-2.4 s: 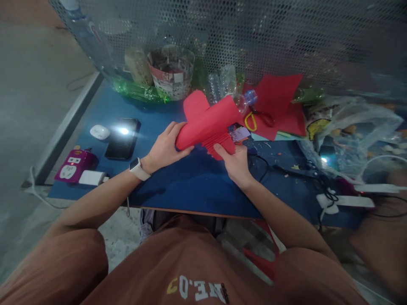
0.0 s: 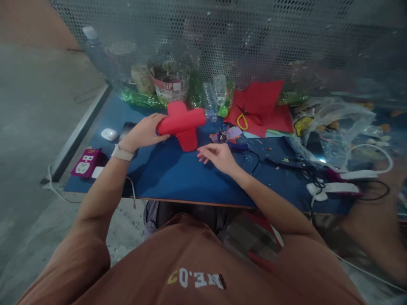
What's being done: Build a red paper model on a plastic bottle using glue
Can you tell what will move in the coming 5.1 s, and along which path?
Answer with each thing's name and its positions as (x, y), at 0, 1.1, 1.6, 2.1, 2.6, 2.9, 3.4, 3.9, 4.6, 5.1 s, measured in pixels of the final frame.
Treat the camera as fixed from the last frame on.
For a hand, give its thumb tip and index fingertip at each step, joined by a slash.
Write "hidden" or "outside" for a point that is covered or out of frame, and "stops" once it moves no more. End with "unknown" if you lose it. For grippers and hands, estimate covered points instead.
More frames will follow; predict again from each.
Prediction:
smartphone: (127, 131) (138, 134) (136, 136) (132, 137) stops
left hand: (170, 136)/(170, 120) (143, 134)/(138, 120) (144, 134)/(145, 126) (134, 130)/(135, 124) (132, 144)/(115, 120) (132, 142)/(114, 121) (133, 142)/(116, 121) (134, 138)/(113, 122) (129, 136)/(114, 122) (135, 142)/(115, 123)
right hand: (198, 149)/(197, 153) (195, 155)/(196, 158) (194, 155)/(196, 159) stops

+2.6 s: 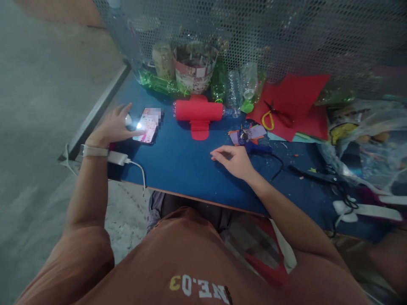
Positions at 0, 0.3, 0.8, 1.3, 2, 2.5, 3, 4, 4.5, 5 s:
left hand: (146, 131)/(130, 104) (145, 129)/(129, 106) (146, 130)/(131, 106) (148, 125)/(128, 106) (143, 123)/(129, 106) (149, 130)/(130, 108) (148, 131)/(131, 106) (183, 119)/(187, 102) (191, 126)/(195, 109) (186, 126)/(190, 108)

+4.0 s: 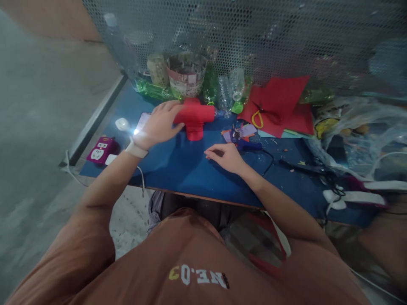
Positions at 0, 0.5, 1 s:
left hand: (178, 122)/(181, 106) (186, 128)/(189, 112) (181, 128)/(185, 112)

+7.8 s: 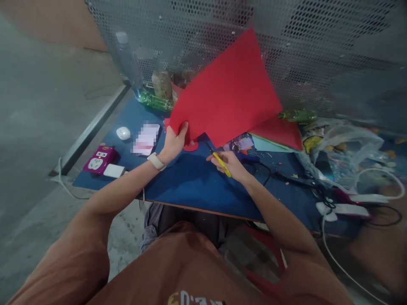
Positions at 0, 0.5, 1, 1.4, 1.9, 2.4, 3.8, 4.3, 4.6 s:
large red paper sheet: (228, 95) (231, 102) (238, 103) (243, 105) (237, 104) (236, 105) (237, 118) stops
right hand: (206, 161)/(209, 163) (208, 159)/(211, 163) (214, 156)/(214, 162) (213, 157)/(216, 164) (209, 157)/(212, 161) (209, 157)/(211, 162) (211, 157)/(216, 161) (210, 155)/(216, 160) (213, 153)/(217, 162)

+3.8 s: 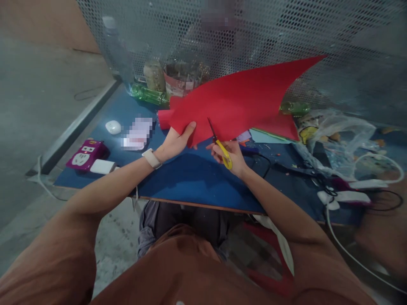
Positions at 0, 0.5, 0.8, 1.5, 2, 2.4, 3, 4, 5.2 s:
large red paper sheet: (235, 102) (233, 103) (234, 105) (233, 99) (233, 112) (234, 109) (231, 111) (232, 118) (223, 125)
left hand: (197, 118)/(195, 141) (197, 117)/(195, 139) (200, 119)/(196, 135) (199, 118)/(196, 137) (202, 123)/(197, 138) (202, 125)/(197, 137) (202, 128)/(199, 132) (204, 135)/(203, 131) (208, 142)/(207, 135)
right hand: (209, 146)/(214, 153) (208, 144)/(214, 151) (211, 142)/(215, 153) (209, 143)/(213, 153) (208, 143)/(213, 153) (210, 143)/(214, 154) (209, 144)/(214, 153) (213, 144)/(217, 154) (217, 143)/(219, 154)

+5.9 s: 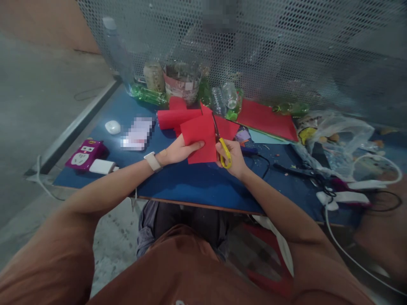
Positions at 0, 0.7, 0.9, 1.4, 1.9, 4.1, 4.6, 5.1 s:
yellow-handled scissors: (221, 141) (221, 140) (225, 139) (237, 127) (267, 116) hidden hidden (262, 113)
large red paper sheet: (221, 128) (218, 131) (218, 131) (215, 124) (231, 119) hidden hidden (264, 112)
small square of red paper: (200, 139) (201, 140) (202, 135) (195, 129) (183, 113) (203, 135) (202, 135) (202, 129)
left hand: (206, 142)/(206, 134) (207, 145)/(207, 135) (205, 141)/(204, 137) (190, 130)/(196, 127) (188, 120)/(190, 116) (204, 139)/(199, 142) (201, 140)/(198, 139) (203, 135)/(197, 138)
right hand: (212, 144)/(219, 155) (216, 141)/(218, 154) (215, 141)/(220, 150) (222, 132)/(234, 135) (244, 122)/(256, 125) unknown

